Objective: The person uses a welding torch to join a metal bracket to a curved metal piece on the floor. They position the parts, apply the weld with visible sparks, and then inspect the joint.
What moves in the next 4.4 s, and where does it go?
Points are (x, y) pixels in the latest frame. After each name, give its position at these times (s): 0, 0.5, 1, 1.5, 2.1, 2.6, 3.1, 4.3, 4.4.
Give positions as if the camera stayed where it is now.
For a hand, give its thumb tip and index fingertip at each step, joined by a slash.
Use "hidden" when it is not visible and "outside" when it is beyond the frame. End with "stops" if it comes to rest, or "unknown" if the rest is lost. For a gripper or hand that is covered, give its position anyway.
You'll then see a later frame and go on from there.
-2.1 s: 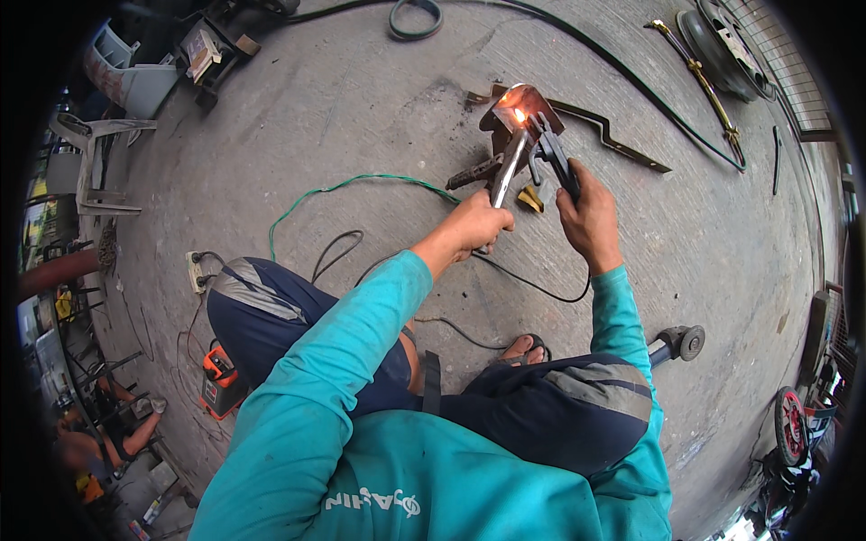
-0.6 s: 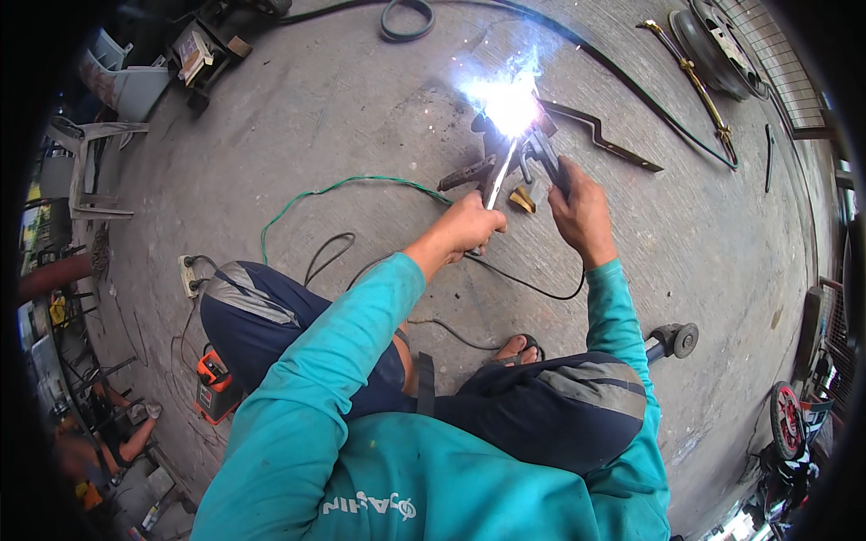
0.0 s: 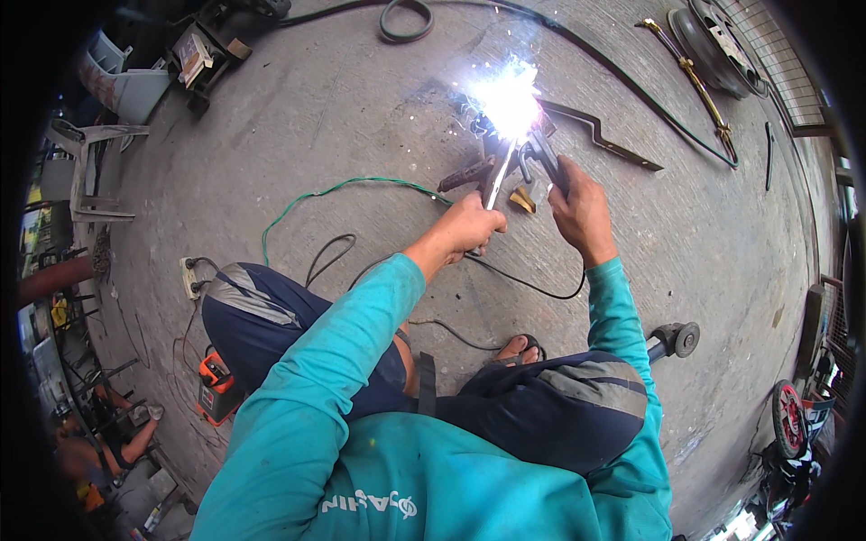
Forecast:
black electrode holder: (548, 160) (556, 159) (549, 159) (549, 159) (550, 159) (549, 158) (612, 156) (607, 109) (619, 138)
silver locking pliers: (499, 174) (498, 172) (497, 172) (498, 173) (499, 173) (498, 174) (503, 163) (494, 199) (494, 199)
metal bracket with curved plate: (509, 124) (507, 119) (507, 120) (508, 122) (510, 123) (509, 123) (518, 121) (514, 153) (514, 153)
left hand: (502, 226)/(494, 214) (504, 224)/(495, 217) (502, 225)/(494, 215) (503, 224)/(495, 216) (504, 224)/(496, 216) (503, 223)/(495, 216) (508, 202)/(502, 204) (391, 143)/(383, 143) (345, 106)/(338, 106)
right hand: (554, 189)/(562, 159) (560, 186)/(567, 158) (554, 186)/(561, 157) (555, 187)/(562, 158) (555, 184)/(562, 158) (554, 183)/(561, 157) (605, 194)/(615, 163) (592, 136)/(610, 127) (599, 166)/(619, 154)

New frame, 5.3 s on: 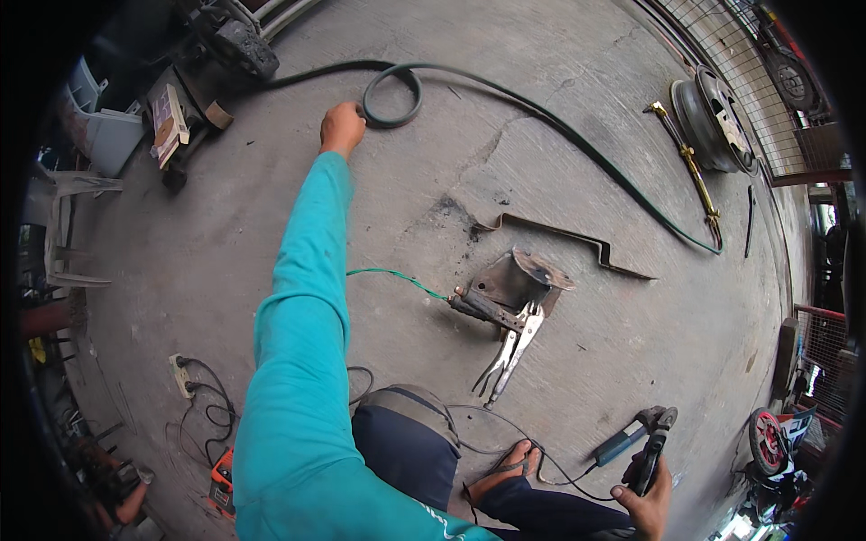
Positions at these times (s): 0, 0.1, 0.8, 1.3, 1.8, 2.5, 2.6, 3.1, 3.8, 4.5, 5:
black electrode holder: (649, 457) (646, 455) (611, 425) (599, 447) (602, 439) (602, 436) (600, 436) (601, 438) (688, 470) (706, 438) (650, 466)
silver locking pliers: (514, 348) (514, 348) (514, 348) (514, 348) (514, 348) (514, 348) (514, 348) (514, 348) (509, 339) (484, 307) (449, 289)
metal bracket with curved plate: (524, 284) (524, 284) (524, 284) (524, 284) (524, 284) (524, 284) (524, 284) (524, 284) (524, 284) (517, 262) (490, 250)
thin grey welding rod: hidden (330, 185) (432, 207) (589, 320) (606, 335) (575, 332) (570, 330) (569, 329) (728, 347) (712, 334) (631, 373)
ground clamp with green cable: (484, 308) (484, 308) (484, 308) (484, 308) (484, 308) (484, 308) (484, 308) (484, 308) (484, 308) (457, 304) (450, 307)
left hand: (352, 120)/(351, 113) (339, 159)/(332, 157) (413, 180)/(420, 156) (598, 326)/(606, 291) (606, 339)/(615, 313) (569, 341)/(581, 312) (567, 342)/(577, 316) (565, 336)/(574, 313) (500, 371)/(464, 349) (484, 346)/(476, 338) (443, 328)/(442, 319)
right hand: (615, 489)/(636, 458) (611, 487)/(635, 450) (605, 459)/(584, 426) (595, 474)/(573, 451) (592, 465)/(576, 444) (580, 461)/(572, 442) (576, 463)/(570, 443) (578, 462)/(570, 442) (652, 508)/(673, 456) (677, 482)/(712, 441) (632, 510)/(662, 469)

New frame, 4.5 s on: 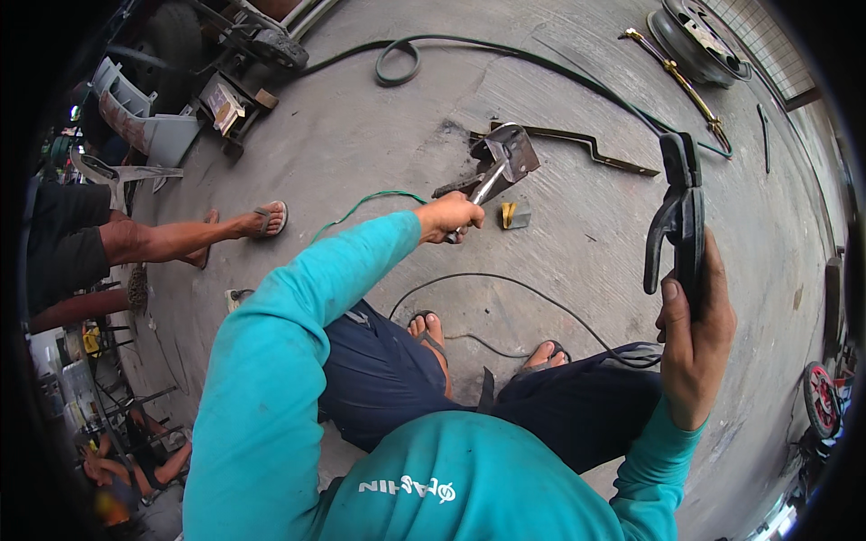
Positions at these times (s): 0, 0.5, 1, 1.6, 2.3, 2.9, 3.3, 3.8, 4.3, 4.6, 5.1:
black electrode holder: (685, 219) (636, 273) (598, 256) (576, 243) (573, 247) (572, 243) (566, 245) stops
silver locking pliers: (480, 191) (448, 179) (467, 195) stops
metal bracket with curved plate: (506, 156) (481, 149) (494, 163) stops
thin grey welding rod: (598, 84) (562, 155) (519, 176) (511, 177) (509, 178) (511, 175) (516, 183) stops
ground clamp with green cable: (456, 188) (449, 190) (442, 193) stops
left hand: (483, 221)/(476, 218) (445, 208)/(446, 204) (462, 226)/(457, 226) (465, 231)/(461, 227) (467, 234)/(463, 229) (476, 223)/(465, 224) stops
right hand: (674, 287)/(699, 228) (634, 344)/(654, 279) (615, 321)/(620, 258) (594, 304)/(602, 242) (589, 310)/(596, 251) (588, 307)/(596, 249) (582, 303)/(588, 246) (580, 302)/(589, 246) stops

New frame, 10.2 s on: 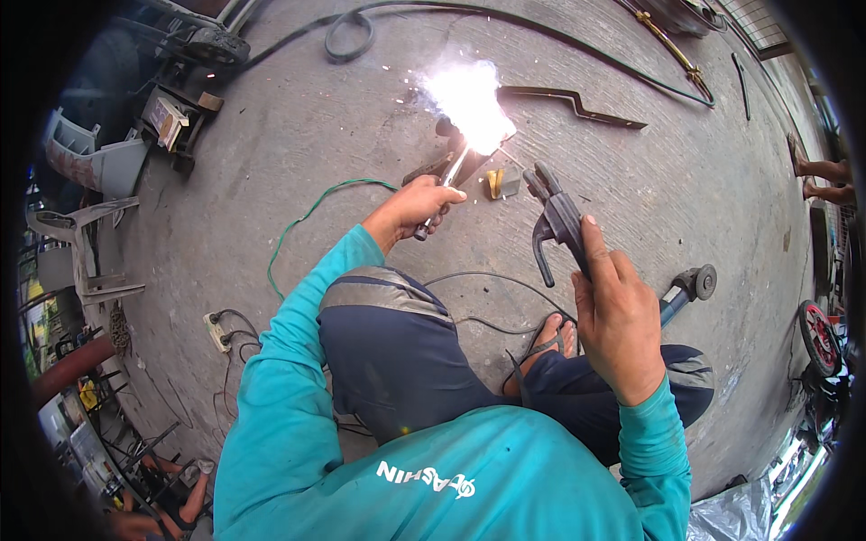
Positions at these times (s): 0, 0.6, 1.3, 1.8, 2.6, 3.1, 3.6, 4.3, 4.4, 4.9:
black electrode holder: (564, 220) (563, 219) (583, 211) (576, 209) (568, 210) (567, 209) (561, 209) stops
thin grey welding rod: (511, 158) (510, 156) (527, 144) (523, 147) (517, 153) stops
right hand: (584, 281)/(590, 214) (583, 279)/(590, 214) (607, 284)/(612, 217) (600, 277)/(604, 213) (591, 275)/(594, 212) (589, 275)/(594, 212) stops

